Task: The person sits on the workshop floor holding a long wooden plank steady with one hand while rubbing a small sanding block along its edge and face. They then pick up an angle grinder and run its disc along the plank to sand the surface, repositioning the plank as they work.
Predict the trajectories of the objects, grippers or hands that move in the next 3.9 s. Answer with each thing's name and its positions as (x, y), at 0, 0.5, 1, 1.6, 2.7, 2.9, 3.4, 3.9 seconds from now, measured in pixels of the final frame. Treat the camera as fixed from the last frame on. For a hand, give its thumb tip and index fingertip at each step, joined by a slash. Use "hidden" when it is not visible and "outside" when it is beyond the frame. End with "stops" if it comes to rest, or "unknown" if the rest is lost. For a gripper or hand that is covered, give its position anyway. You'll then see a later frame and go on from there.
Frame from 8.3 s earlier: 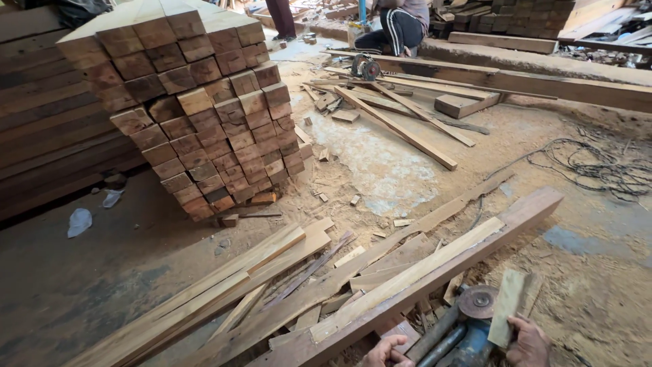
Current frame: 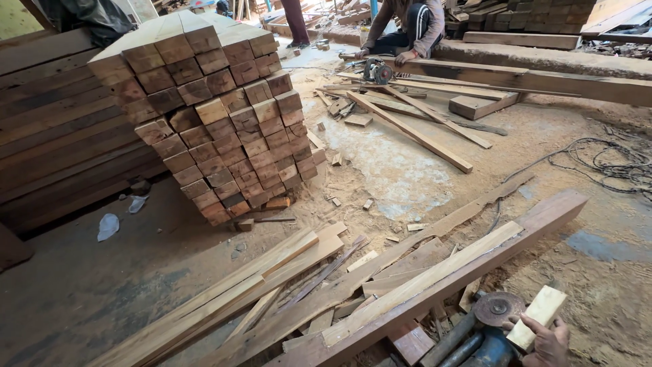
small pale wooden sanding block: (536, 318) (523, 317) (527, 321) (532, 308) (534, 261) (531, 261) (517, 268) (555, 251)
right hand: (523, 315)/(537, 306) (518, 317)/(518, 315) (518, 328)/(522, 313) (532, 309)/(532, 305) (520, 258)/(530, 264) (523, 262)/(530, 263) (507, 265)/(517, 270) (544, 250)/(555, 253)

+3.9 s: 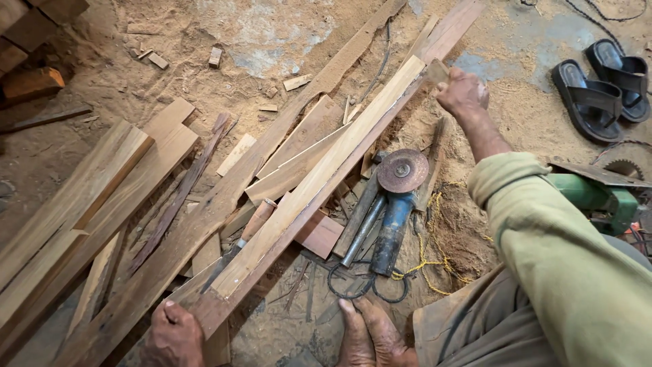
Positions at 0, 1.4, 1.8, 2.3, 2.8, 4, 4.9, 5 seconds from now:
small pale wooden sanding block: (452, 85) (369, 160) (339, 197) (296, 240) (265, 268) (274, 260) (264, 271) (264, 271)
left hand: (171, 305)/(175, 313) (161, 294)/(162, 295) (156, 297)/(156, 297) (147, 303)/(151, 303) stops
right hand: (441, 86)/(451, 86) (362, 159)/(374, 161) (332, 199)/(341, 195) (291, 243)/(300, 237) (269, 266)/(272, 265) (272, 256)/(270, 251) (259, 267)/(260, 262) (259, 269)/(256, 263)

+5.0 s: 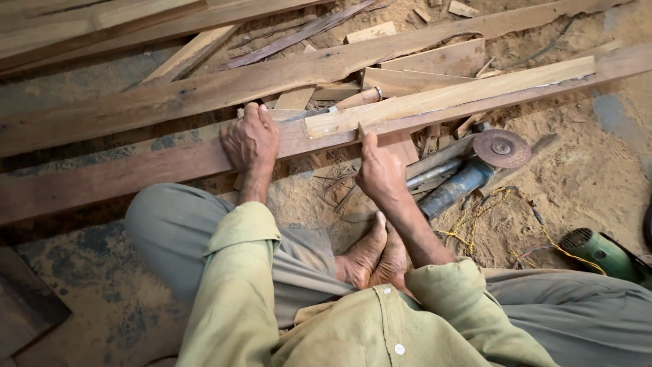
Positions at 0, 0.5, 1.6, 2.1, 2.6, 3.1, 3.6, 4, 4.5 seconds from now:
small pale wooden sanding block: (371, 156) (382, 154) (367, 165) (555, 144) (618, 125) (622, 115) (629, 124) (626, 129) (624, 126)
left hand: (263, 107)/(259, 113) (265, 107)/(259, 113) (264, 108)/(260, 115) (271, 113)/(266, 114) (267, 121)/(262, 127) (261, 122)/(255, 128) (261, 120)/(252, 127) (267, 116)/(258, 121) (269, 120)/(261, 121)
right hand: (369, 152)/(369, 146) (379, 152)/(381, 129) (360, 150)/(357, 138) (571, 130)/(567, 118) (616, 116)/(627, 100) (612, 112)/(616, 95) (605, 128)/(606, 106) (603, 128)/(600, 112) (608, 133)/(603, 104)

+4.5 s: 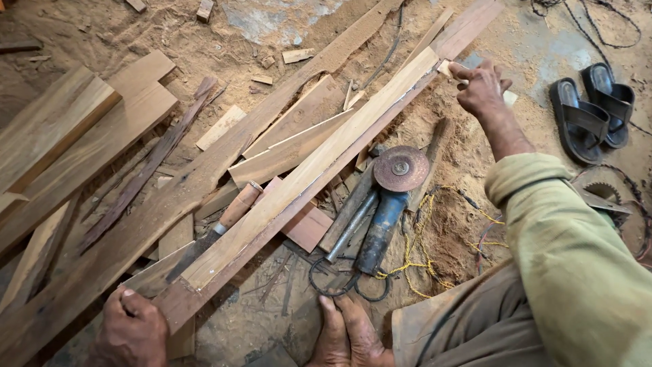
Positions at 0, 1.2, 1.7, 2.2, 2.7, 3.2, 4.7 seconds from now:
small pale wooden sanding block: (477, 84) (476, 90) (462, 92) (444, 106) (453, 94) (453, 90) (385, 148)
left hand: (131, 297)/(128, 295) (124, 294)/(126, 295) (127, 290)/(127, 300) (125, 289)/(126, 292) (126, 290)/(122, 292) (128, 290)/(126, 287) (128, 280)/(124, 277)
right hand: (468, 95)/(449, 72) (461, 97)/(451, 81) (449, 98)/(442, 82) (433, 109)/(425, 92) (453, 93)/(444, 93) (446, 89)/(445, 86) (377, 140)/(374, 139)

